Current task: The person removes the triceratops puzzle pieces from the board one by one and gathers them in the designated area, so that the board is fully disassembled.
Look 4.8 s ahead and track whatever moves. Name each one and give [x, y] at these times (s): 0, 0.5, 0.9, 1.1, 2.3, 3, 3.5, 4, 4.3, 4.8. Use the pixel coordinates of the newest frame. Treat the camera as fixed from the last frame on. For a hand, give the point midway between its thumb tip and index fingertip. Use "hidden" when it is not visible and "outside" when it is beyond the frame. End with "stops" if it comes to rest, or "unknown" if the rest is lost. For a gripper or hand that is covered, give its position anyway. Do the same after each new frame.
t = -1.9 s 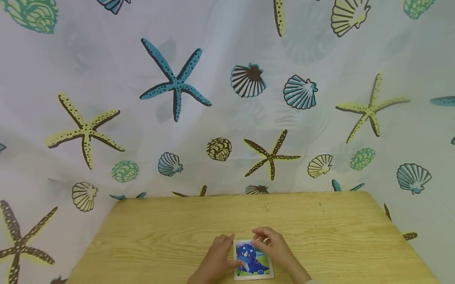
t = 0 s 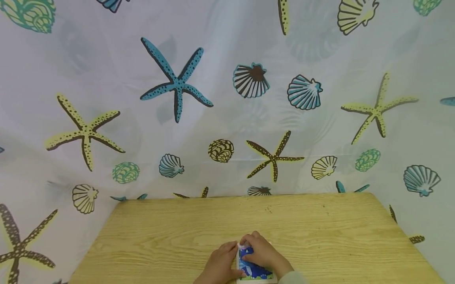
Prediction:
blue and pink corner puzzle piece: [244, 249] [244, 251] [244, 250] [244, 249] [279, 239] [291, 244] stops
right hand: [228, 241] [228, 241] [228, 240] [229, 238] [261, 223] [272, 228] [272, 232] [273, 228] [270, 224] [250, 226]

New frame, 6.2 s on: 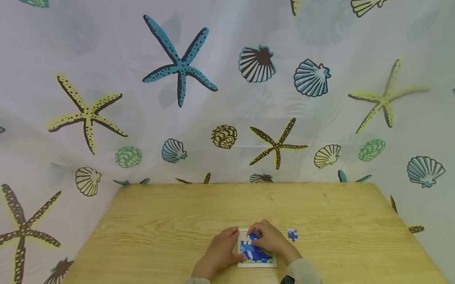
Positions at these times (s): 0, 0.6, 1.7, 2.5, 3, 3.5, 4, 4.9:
blue puzzle piece with triceratops frill: [253, 237] [253, 236] [269, 226] [308, 231] [307, 234] stops
right hand: [236, 229] [236, 227] [256, 213] [289, 217] [288, 220] [289, 220] [281, 213] [246, 223]

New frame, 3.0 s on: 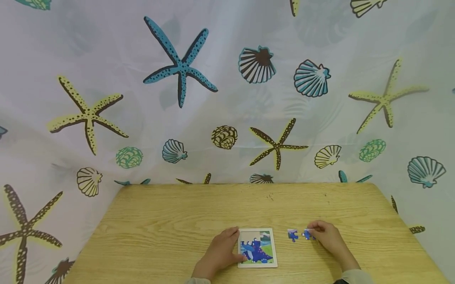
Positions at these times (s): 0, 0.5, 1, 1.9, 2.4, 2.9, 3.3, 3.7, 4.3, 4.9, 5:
corner puzzle piece with green mountain: [265, 236] [265, 236] [265, 236] [265, 236] [265, 235] [265, 235] [265, 235] [265, 235] [265, 234] [274, 230] [278, 229]
right hand: [288, 220] [289, 221] [282, 214] [247, 224] [246, 226] [246, 228] [245, 227] [246, 227] [247, 225] [257, 216] [260, 215]

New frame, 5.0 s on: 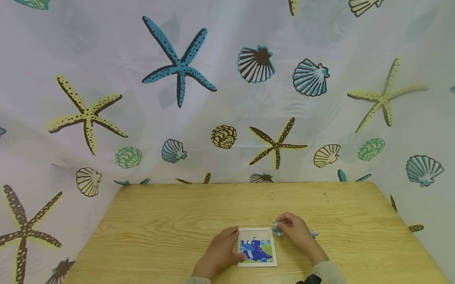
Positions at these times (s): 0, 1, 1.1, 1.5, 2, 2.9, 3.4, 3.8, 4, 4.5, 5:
corner puzzle piece with green mountain: [277, 228] [327, 232] [328, 233] stops
right hand: [260, 214] [304, 217] [305, 218] [304, 219] [306, 219] [260, 216] [233, 226] [229, 232] stops

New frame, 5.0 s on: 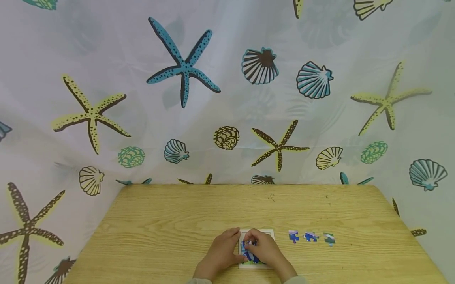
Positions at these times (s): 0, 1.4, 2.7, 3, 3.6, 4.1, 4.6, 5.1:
light blue edge puzzle piece: [246, 245] [294, 251] hidden [300, 255] stops
right hand: [231, 233] [274, 235] [262, 232] [245, 232] [240, 234] [240, 235] [241, 233] [243, 230]

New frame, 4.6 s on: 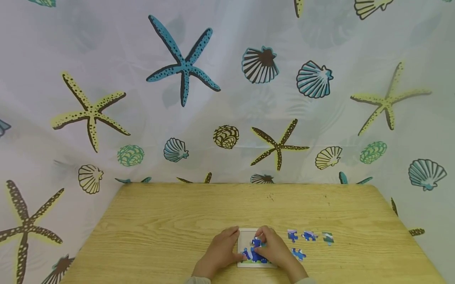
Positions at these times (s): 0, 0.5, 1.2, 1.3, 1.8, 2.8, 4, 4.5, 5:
dark blue puzzle piece: [257, 244] [256, 244] [276, 239] [285, 240] [312, 248] [314, 253] stops
right hand: [240, 232] [242, 229] [261, 223] [268, 224] [292, 230] [294, 236] [251, 231] [245, 236] [245, 236]

